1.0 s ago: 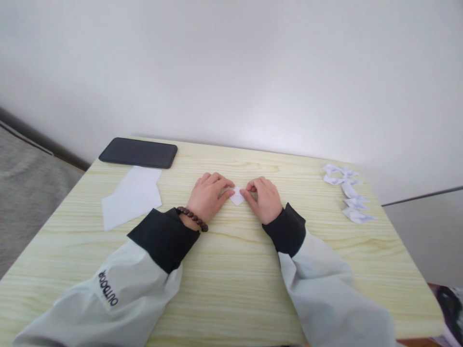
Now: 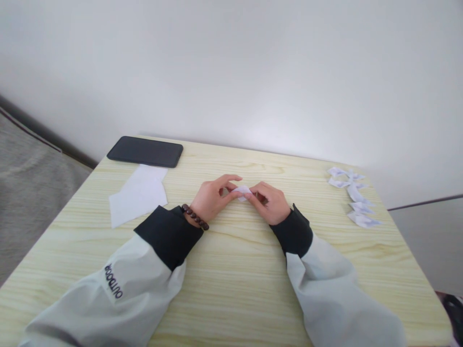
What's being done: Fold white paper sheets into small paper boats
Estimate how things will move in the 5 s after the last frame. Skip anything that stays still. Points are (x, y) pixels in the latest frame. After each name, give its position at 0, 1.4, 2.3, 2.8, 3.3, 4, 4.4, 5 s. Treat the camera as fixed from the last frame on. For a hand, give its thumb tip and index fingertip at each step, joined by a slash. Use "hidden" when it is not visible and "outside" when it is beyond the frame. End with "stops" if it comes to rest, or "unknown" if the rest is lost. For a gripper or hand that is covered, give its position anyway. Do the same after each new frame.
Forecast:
small folded white paper: (243, 192) (241, 196) (241, 195) (240, 202) (239, 205) (242, 188) (242, 190) (243, 191)
left hand: (241, 194)/(241, 182) (243, 189)/(242, 190) (242, 195)/(241, 193) (244, 198)/(239, 206) (244, 195)/(241, 202) (242, 191)/(242, 189) (243, 192)/(242, 190) (242, 194)/(239, 197)
right hand: (246, 195)/(247, 199) (250, 196)/(250, 204) (248, 200)/(248, 209) (248, 201)/(252, 210) (248, 200)/(249, 208) (248, 199)/(248, 206) stops

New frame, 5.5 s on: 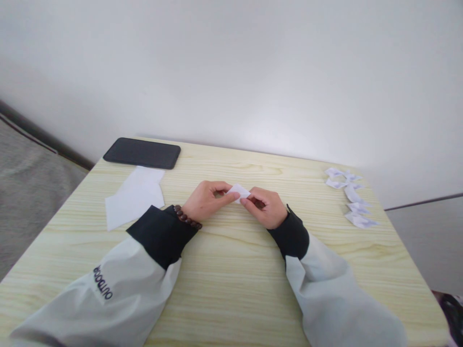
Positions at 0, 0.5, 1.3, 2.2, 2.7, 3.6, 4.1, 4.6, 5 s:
right hand: (243, 201)/(248, 209) (248, 197)/(250, 209) (248, 193)/(246, 197) (250, 195)/(245, 195) (245, 194)/(245, 197) (243, 191)/(248, 197) stops

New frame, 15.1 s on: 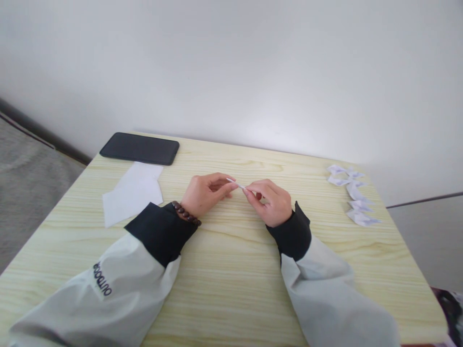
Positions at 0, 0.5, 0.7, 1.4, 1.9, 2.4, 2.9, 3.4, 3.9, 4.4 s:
left hand: (240, 187)/(237, 182) (240, 190)/(240, 183) (241, 192)/(242, 185) (237, 195)/(241, 182) (242, 187)/(245, 195) (244, 192)/(241, 189) (242, 189)/(241, 185) (240, 185)/(237, 185) (240, 189)/(239, 191) (232, 177)/(231, 175)
right hand: (248, 191)/(246, 194) (244, 194)/(244, 197) (244, 195)/(245, 198) (246, 193)/(242, 190) (249, 192)/(244, 197) (249, 190)/(246, 193) (245, 190)/(244, 191) (247, 188)/(243, 190) (246, 191)/(242, 192) (253, 184)/(251, 185)

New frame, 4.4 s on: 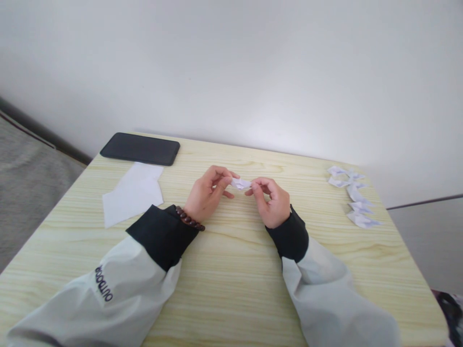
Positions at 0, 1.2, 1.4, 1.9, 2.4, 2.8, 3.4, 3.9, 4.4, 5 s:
small folded white paper: (241, 184) (240, 187) (240, 188) (240, 189) (241, 190) (241, 189) (243, 189) (242, 192) (239, 198) (239, 197)
left hand: (233, 179)/(232, 177) (237, 194)/(236, 195) (237, 195)/(239, 191) (238, 193)/(239, 192) (242, 192)/(237, 190) (241, 192)/(239, 186) (241, 192)/(243, 186) (238, 194)/(242, 194) (236, 196)/(239, 199) (236, 196)/(239, 197)
right hand: (254, 186)/(251, 186) (247, 194)/(240, 190) (247, 194)/(239, 192) (246, 193)/(241, 193) (246, 191)/(247, 189) (246, 191)/(247, 181) (252, 185)/(248, 183) (248, 195)/(241, 192) (246, 200)/(238, 198) (248, 199)/(242, 200)

